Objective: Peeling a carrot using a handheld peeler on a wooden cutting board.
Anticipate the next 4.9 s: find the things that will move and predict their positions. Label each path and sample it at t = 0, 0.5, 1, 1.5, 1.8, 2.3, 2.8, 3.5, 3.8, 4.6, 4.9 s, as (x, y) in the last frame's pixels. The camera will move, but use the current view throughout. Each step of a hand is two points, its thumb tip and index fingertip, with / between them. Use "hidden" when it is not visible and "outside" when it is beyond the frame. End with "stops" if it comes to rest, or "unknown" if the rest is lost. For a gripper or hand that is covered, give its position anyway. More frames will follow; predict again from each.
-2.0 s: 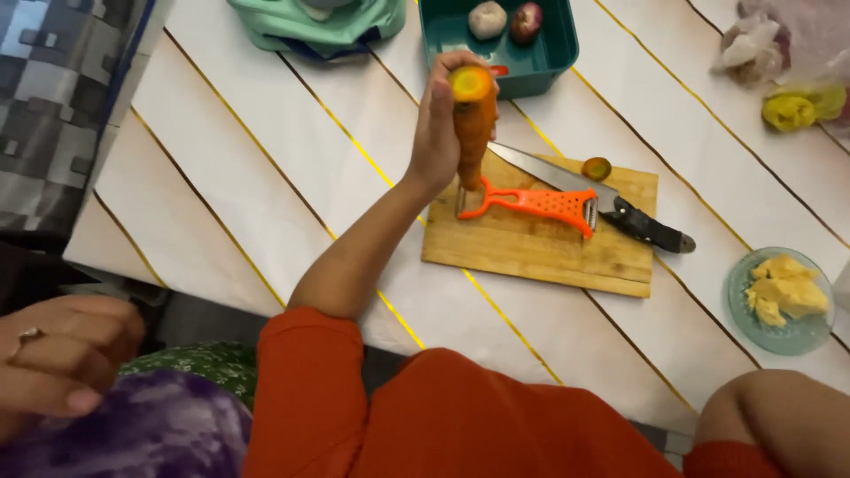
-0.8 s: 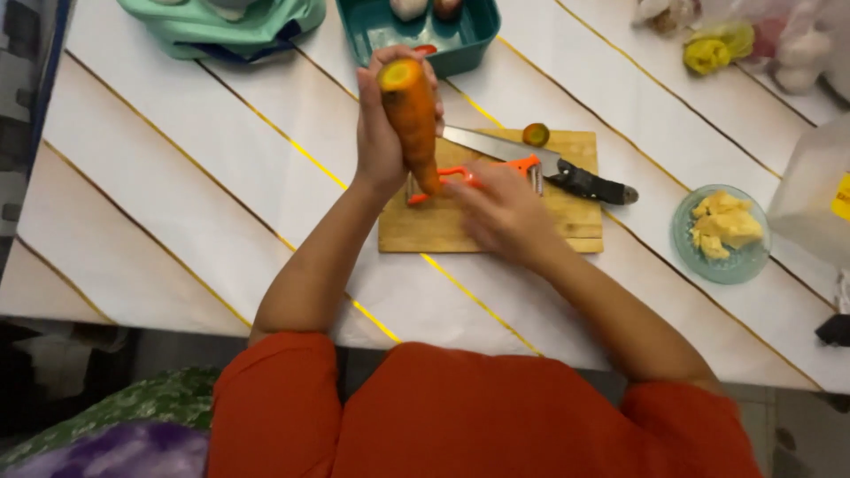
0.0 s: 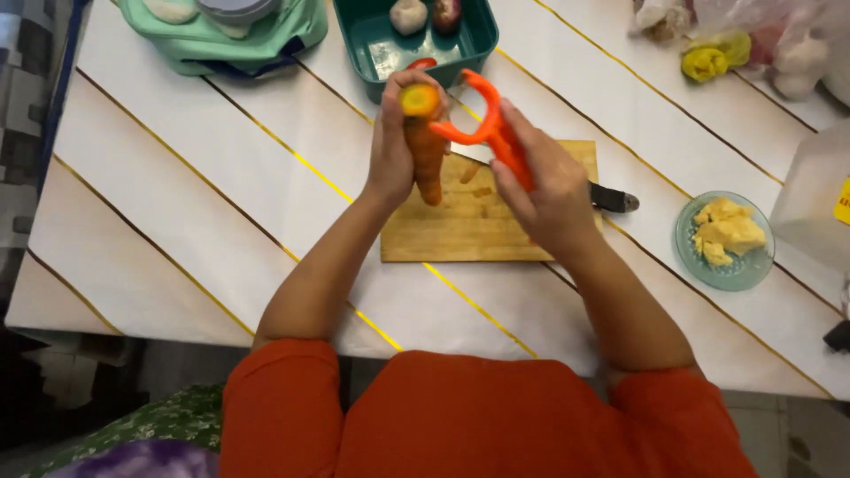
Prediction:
carrot: (425, 143) (422, 142) (424, 142) (431, 145) (434, 146) (405, 119) (396, 119) (402, 128) (386, 112) (422, 139) (422, 141)
orange Y-shaped peeler: (502, 138) (476, 159) (469, 161) (464, 160) (465, 160) (453, 193) (489, 185) (436, 148) (447, 201) (468, 146) (462, 147)
left hand: (386, 93)/(428, 91) (379, 102)/(423, 89) (382, 96)/(426, 88) (388, 90)/(427, 90) (392, 89)/(431, 90) (353, 78)/(403, 90) (351, 60)/(389, 75) (360, 70)/(399, 65) (341, 66)/(382, 60) (389, 81)/(432, 74) (389, 84)/(431, 76)
right hand: (497, 160)/(507, 109) (475, 171)/(482, 125) (467, 169)/(475, 122) (462, 166)/(469, 119) (458, 164)/(469, 120) (449, 197)/(454, 156) (483, 185)/(486, 135) (435, 154)/(435, 104) (446, 204)/(447, 162) (462, 146)/(469, 98) (458, 150)/(465, 100)

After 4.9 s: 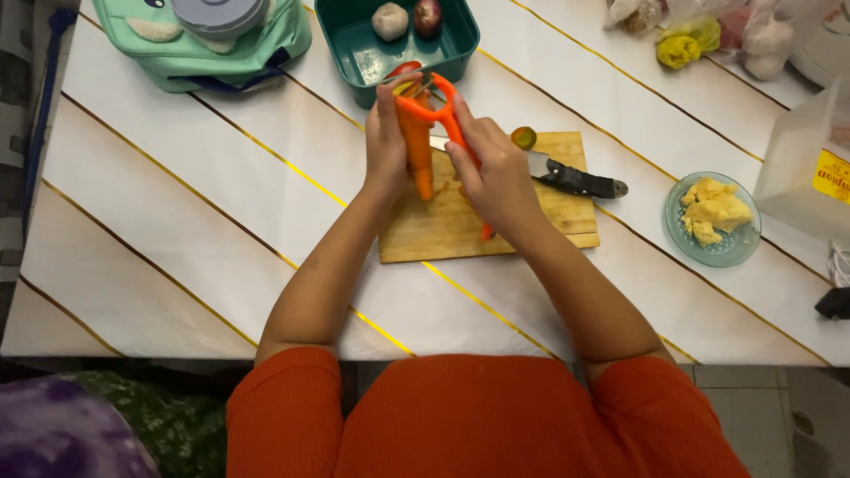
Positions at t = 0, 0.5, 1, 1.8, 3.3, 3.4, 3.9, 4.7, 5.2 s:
orange Y-shaped peeler: (457, 141) (459, 143) (485, 146) (500, 137) (500, 135) (500, 136) (501, 139) (508, 142) (508, 135)
right hand: (452, 145)/(456, 96) (455, 147)/(461, 98) (477, 149)/(489, 102) (492, 141)/(505, 91) (491, 139)/(503, 88) (490, 139)/(504, 87) (488, 141)/(503, 88) (496, 141)/(510, 89) (496, 140)/(509, 87)

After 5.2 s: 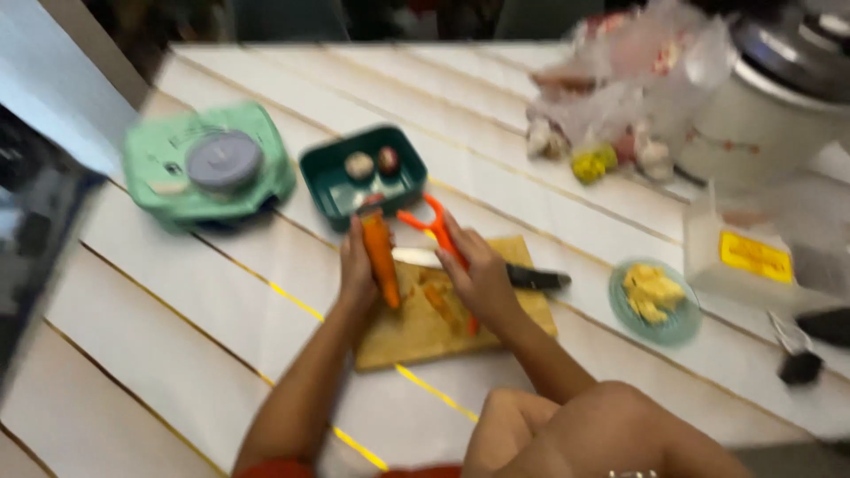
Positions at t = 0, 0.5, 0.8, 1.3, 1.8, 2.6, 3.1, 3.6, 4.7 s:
orange Y-shaped peeler: (448, 248) (449, 252) (447, 253) (450, 252) (447, 252) (445, 252) (441, 255) (419, 269) (406, 270)
right hand: (439, 253)/(442, 213) (437, 253)/(442, 213) (439, 253)/(444, 214) (439, 253)/(443, 213) (438, 254)/(442, 213) (437, 256)/(441, 218) (433, 257)/(436, 220) (412, 271)/(412, 233) (400, 271)/(404, 234)

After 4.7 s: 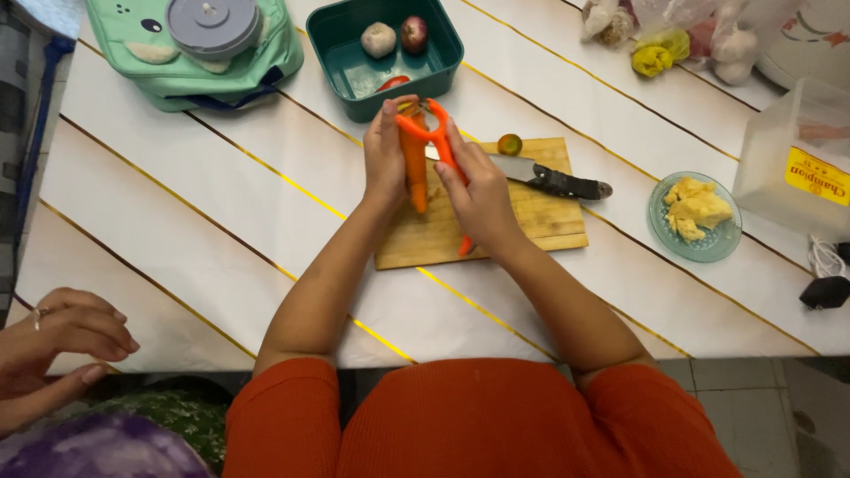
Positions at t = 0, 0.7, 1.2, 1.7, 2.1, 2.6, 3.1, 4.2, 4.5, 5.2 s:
carrot: (413, 155) (410, 156) (409, 158) (387, 142) (401, 152) (416, 160) (417, 161) (377, 140) (389, 144) (385, 137)
orange Y-shaped peeler: (448, 163) (485, 151) (479, 158) (545, 184) (546, 182) (480, 162) (459, 166) (457, 237) (484, 187) (445, 206)
left hand: (385, 100)/(416, 98) (383, 103)/(412, 101) (381, 101)/(413, 101) (352, 89)/(387, 86) (368, 98)/(405, 95) (387, 107)/(419, 105) (390, 107)/(418, 102) (328, 99)/(364, 94) (343, 96)/(381, 93) (339, 99)/(378, 100)
right hand: (439, 163)/(449, 118) (472, 154)/(484, 107) (464, 161)/(478, 111) (530, 192)/(540, 180) (531, 180)/(539, 171) (457, 163)/(457, 114) (440, 155)/(443, 109) (438, 223)/(435, 186) (465, 178)/(466, 134) (431, 197)/(435, 160)

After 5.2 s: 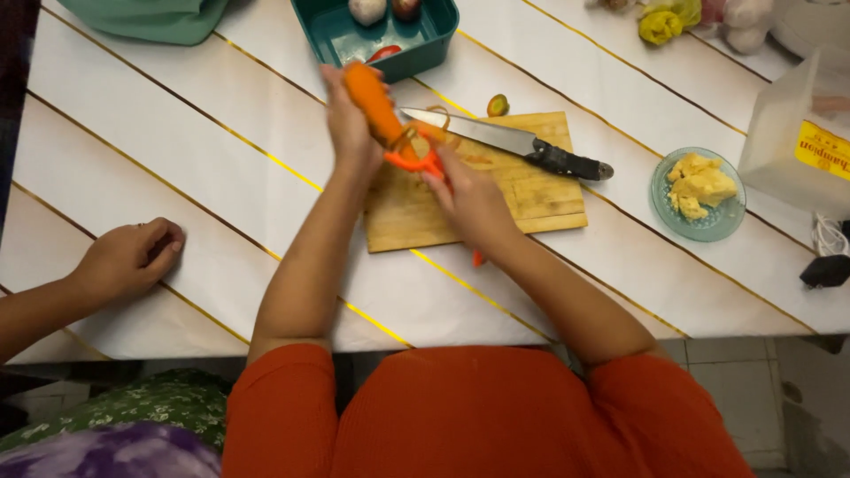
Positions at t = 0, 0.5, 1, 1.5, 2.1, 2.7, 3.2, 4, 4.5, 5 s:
carrot: (376, 112) (363, 110) (396, 125) (386, 120) (374, 115) (391, 120) (363, 108) (413, 139) (366, 111) (396, 123)
orange Y-shaped peeler: (441, 186) (487, 192) (443, 130) (435, 162) (492, 184) (439, 163) (495, 211) (448, 141) (458, 216) (450, 125)
left hand: (324, 71)/(368, 71) (310, 76)/(346, 85) (366, 78)/(389, 65) (350, 79)/(376, 68) (327, 74)/(370, 76) (352, 79)/(371, 72) (316, 67)/(354, 73) (386, 91)/(404, 84) (313, 74)/(360, 79) (357, 77)/(383, 69)
right hand: (426, 177)/(429, 137) (467, 178)/(455, 149) (423, 118)/(432, 66) (415, 152)/(418, 103) (461, 160)/(444, 135) (419, 154)/(421, 105) (460, 189)/(436, 174) (428, 126)/(429, 86) (435, 198)/(434, 164) (427, 110)/(428, 68)

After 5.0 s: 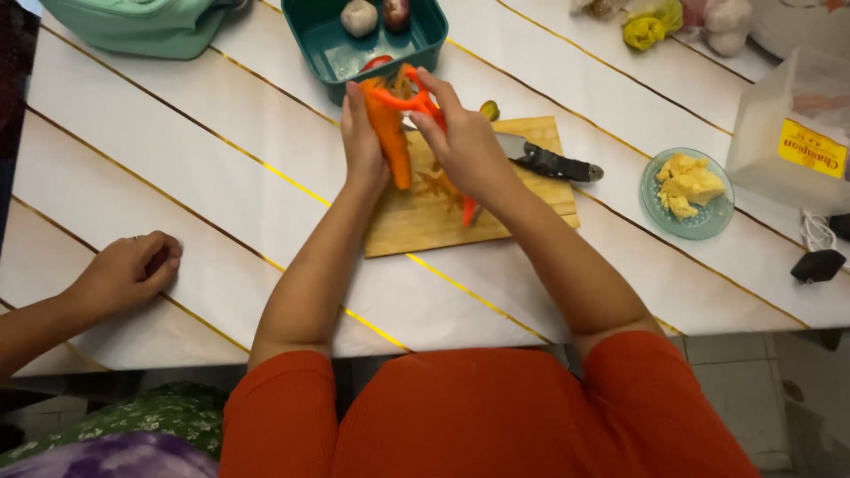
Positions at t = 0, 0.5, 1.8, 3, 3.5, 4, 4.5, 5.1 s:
carrot: (388, 130) (395, 135) (381, 132) (382, 130) (397, 134) (387, 133) (387, 121) (385, 112)
orange Y-shaped peeler: (440, 130) (433, 150) (427, 166) (457, 210) (454, 163) (462, 215) (472, 197) (460, 184)
left hand: (349, 86)/(375, 78) (354, 89)/(376, 91) (340, 85)/(365, 102) (336, 87)/(357, 93) (348, 91)/(362, 90) (338, 89)/(351, 96) (360, 92)/(353, 81) (352, 88)/(384, 85)
right hand: (417, 115)/(417, 76) (411, 137)/(412, 98) (407, 156)/(405, 116) (441, 200)/(440, 170) (431, 151)/(423, 114) (445, 207)/(443, 171) (452, 189)/(447, 151) (448, 177)/(440, 132)

